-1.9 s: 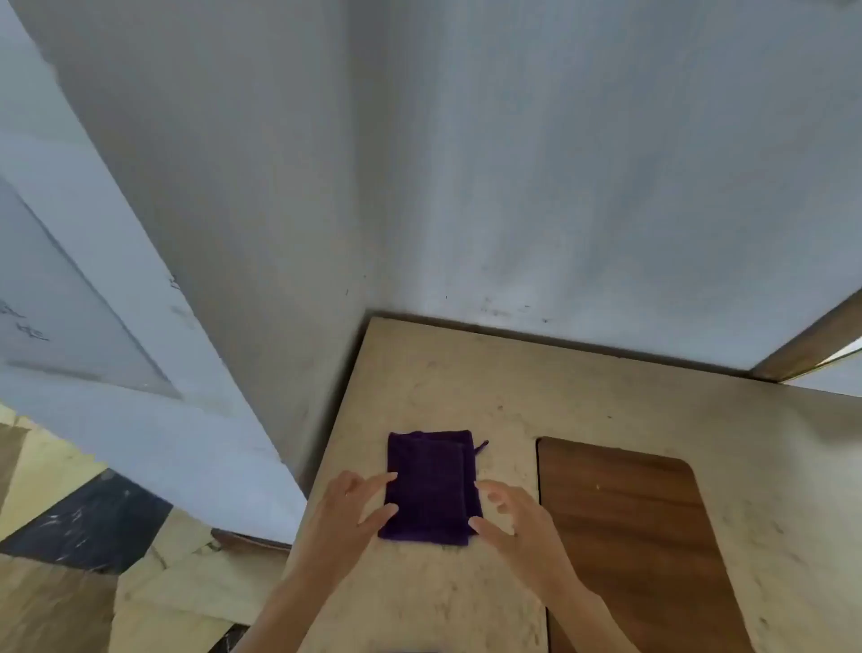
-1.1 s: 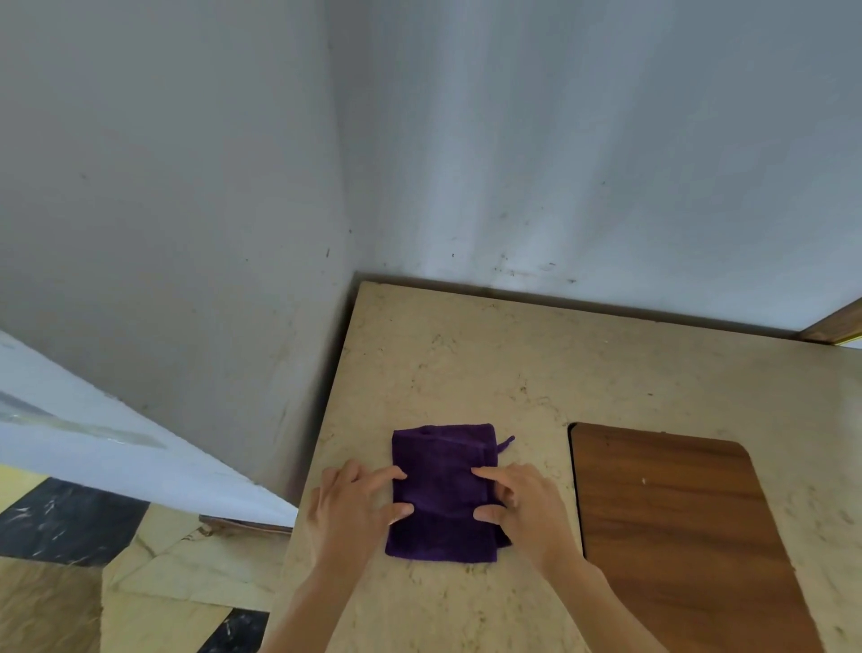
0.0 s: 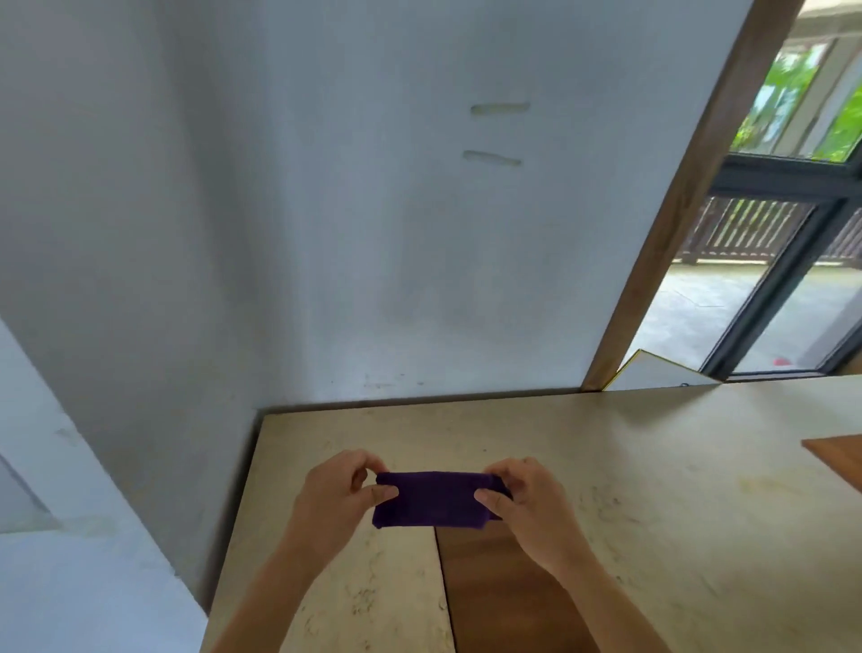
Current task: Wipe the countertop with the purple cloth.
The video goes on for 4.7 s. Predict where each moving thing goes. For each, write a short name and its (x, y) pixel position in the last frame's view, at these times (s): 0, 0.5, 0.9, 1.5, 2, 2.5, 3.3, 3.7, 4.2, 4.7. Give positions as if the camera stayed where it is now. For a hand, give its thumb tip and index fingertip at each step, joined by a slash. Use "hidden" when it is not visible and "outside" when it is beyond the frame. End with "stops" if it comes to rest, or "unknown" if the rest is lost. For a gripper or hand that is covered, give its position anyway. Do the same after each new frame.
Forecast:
purple cloth: (434, 498) outside outside outside outside outside outside outside (761, 469) (733, 446)
left hand: (388, 491)/(385, 486) outside outside outside outside outside (763, 552)/(727, 527) (752, 563)/(722, 532) (742, 572)/(716, 537) (744, 566)/(718, 533)
right hand: (477, 493)/(477, 483) outside outside outside outside outside outside/(846, 565) outside/(838, 584) (735, 467)/(722, 445) (710, 447)/(696, 427)

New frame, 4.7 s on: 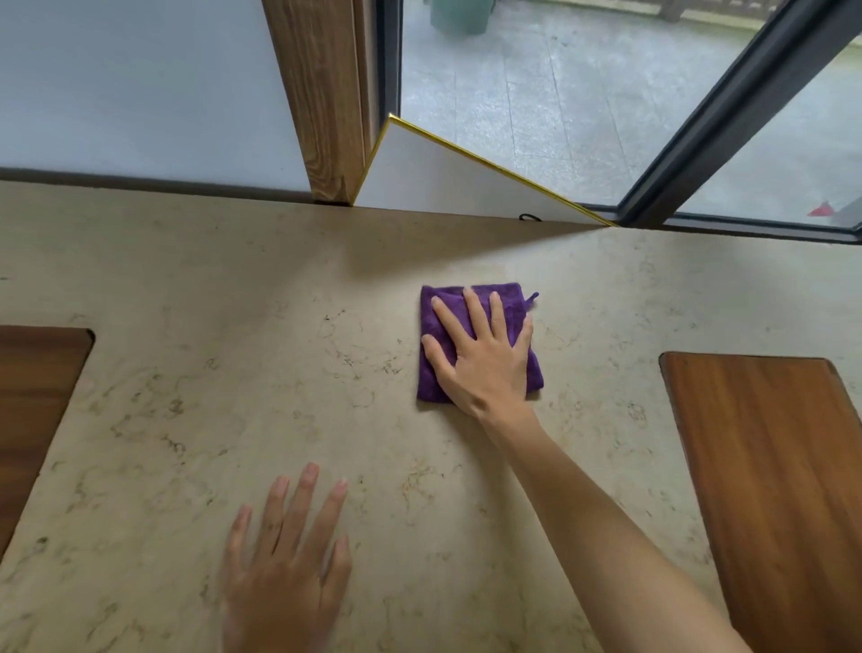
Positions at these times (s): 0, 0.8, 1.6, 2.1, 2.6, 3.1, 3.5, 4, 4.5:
purple cloth: (477, 342) (572, 389) (485, 616) (511, 377) (523, 367) (511, 637) (477, 513) (475, 502) (475, 497)
left hand: (331, 542)/(331, 482) (335, 548)/(335, 487) (334, 542)/(330, 479) (335, 549)/(332, 487) (333, 543)/(331, 484) (336, 541)/(333, 481) (335, 542)/(333, 487) (448, 517)/(438, 451) (448, 494)/(439, 482)
right hand: (430, 338)/(442, 296) (534, 369)/(548, 330) (418, 642)/(427, 561) (466, 364)/(479, 324) (481, 360)/(489, 320) (441, 627)/(455, 555) (454, 493)/(465, 437) (498, 540)/(505, 459) (498, 502)/(501, 497)

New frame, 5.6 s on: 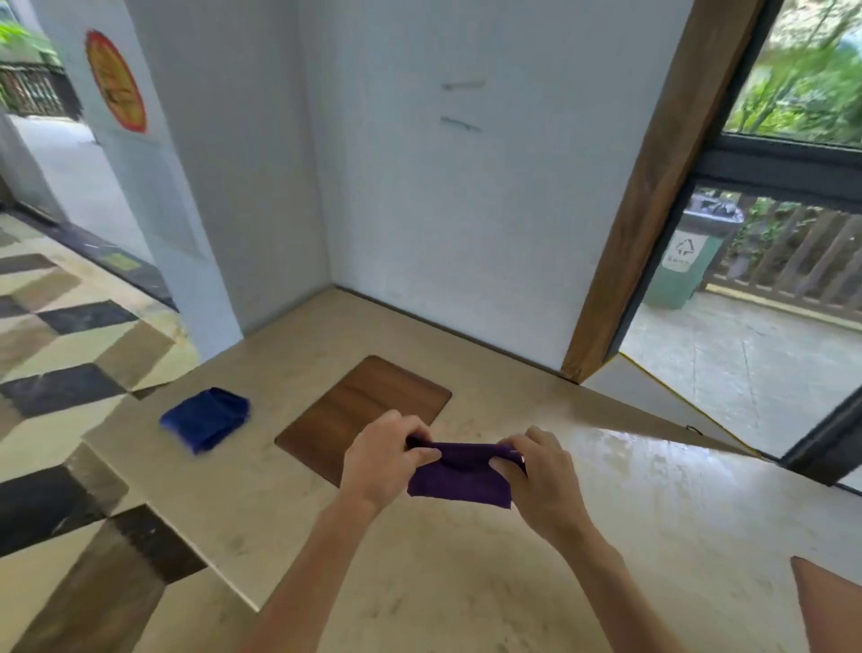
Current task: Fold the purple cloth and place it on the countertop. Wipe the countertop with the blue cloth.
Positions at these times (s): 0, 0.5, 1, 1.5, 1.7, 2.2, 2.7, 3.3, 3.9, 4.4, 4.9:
purple cloth: (462, 473) (220, 420) (216, 354) (244, 337) (260, 338) (281, 358) (256, 362) stops
blue cloth: (206, 417) (206, 417) (206, 417) (206, 417) (206, 417) (206, 417) (206, 417) (201, 423) (212, 425) (242, 382) (328, 380)
left hand: (439, 448)/(435, 446) (191, 402)/(180, 403) (191, 336)/(186, 337) (232, 318)/(231, 319) (251, 322)/(250, 324) (261, 358)/(261, 358) (238, 371)/(220, 362) (178, 408)/(202, 390) (184, 411)/(183, 406) (216, 360)/(219, 353) (291, 345)/(286, 336)
right hand: (498, 451)/(492, 448) (257, 400)/(257, 404) (242, 344)/(243, 344) (267, 333)/(273, 334) (279, 336)/(284, 339) (275, 364)/(292, 383) (259, 383)/(254, 383) (187, 413)/(213, 406) (202, 426)/(217, 419) (237, 389)/(245, 376) (325, 393)/(345, 376)

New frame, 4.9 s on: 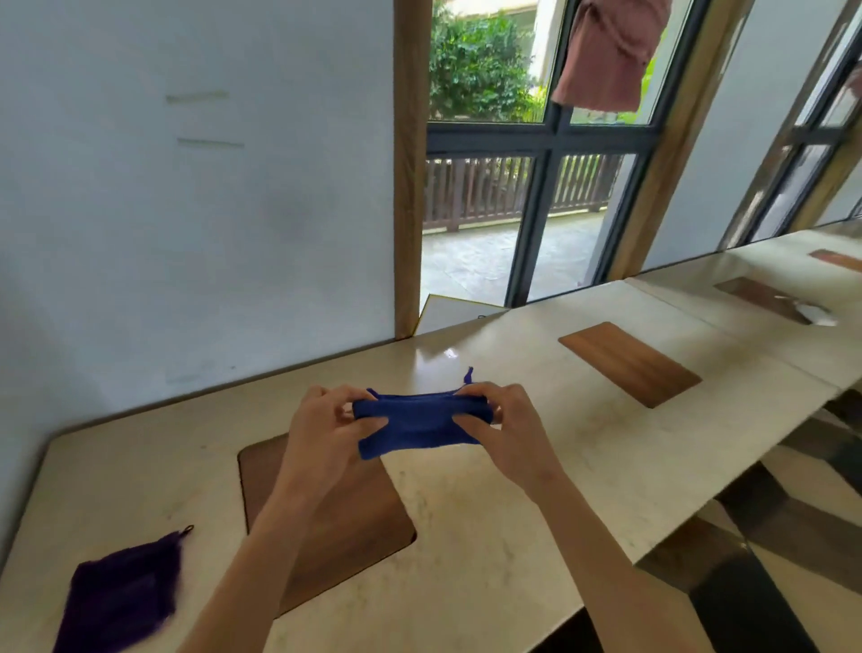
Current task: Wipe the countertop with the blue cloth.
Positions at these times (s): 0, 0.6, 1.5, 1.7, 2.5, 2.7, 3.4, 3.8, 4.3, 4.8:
blue cloth: (422, 420) (583, 384) (558, 402) (562, 432) (559, 433) (510, 395) (487, 371) (596, 500) (504, 353) (508, 328)
left hand: (376, 419)/(379, 409) (567, 372)/(576, 359) (553, 394)/(546, 383) (564, 433)/(563, 429) (482, 436)/(466, 421) (478, 442)/(465, 425) stops
right hand: (461, 415)/(458, 392) (627, 373)/(624, 354) (589, 389)/(577, 370) (597, 424)/(585, 415) (538, 429)/(523, 415) (494, 390)/(481, 380) (474, 372)/(462, 361) (616, 533)/(591, 517) (491, 352)/(479, 344) (496, 328)/(488, 321)

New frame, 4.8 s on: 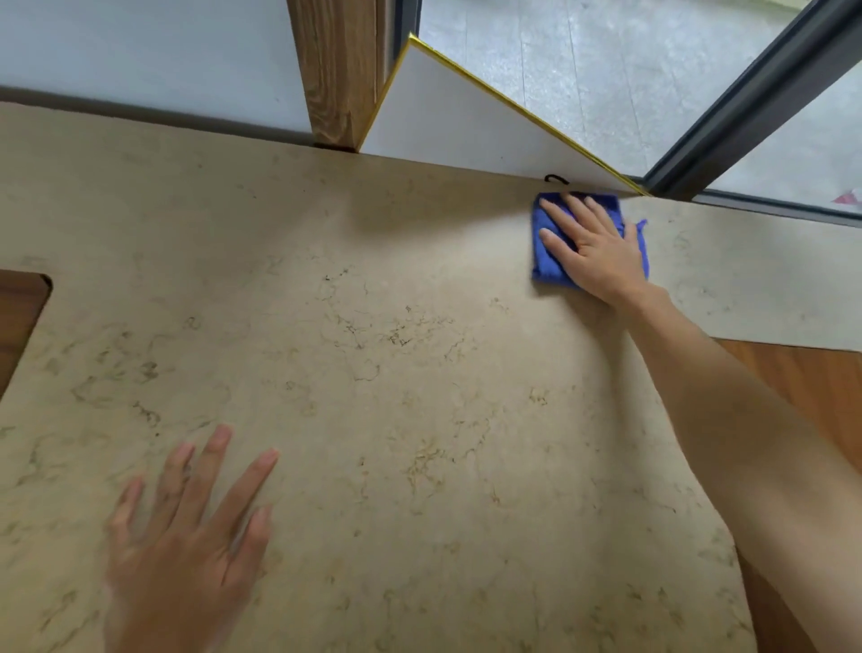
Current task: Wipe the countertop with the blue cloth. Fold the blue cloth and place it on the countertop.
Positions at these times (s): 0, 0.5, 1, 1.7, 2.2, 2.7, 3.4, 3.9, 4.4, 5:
blue cloth: (586, 241) outside (584, 299) outside (495, 360) (497, 370) (500, 363) (549, 360) hidden hidden
left hand: (254, 509)/(255, 448) (249, 515)/(253, 451) (252, 516)/(257, 453) (252, 518)/(256, 452) (254, 516)/(259, 451) (383, 402)/(382, 370) (461, 372)/(453, 350) (466, 318)/(474, 303) unknown
right hand: (546, 232)/(547, 200) outside (544, 275)/(554, 243) outside (438, 358)/(442, 308) (554, 387)/(560, 350) (531, 379)/(538, 362) (625, 354)/(621, 329) unknown

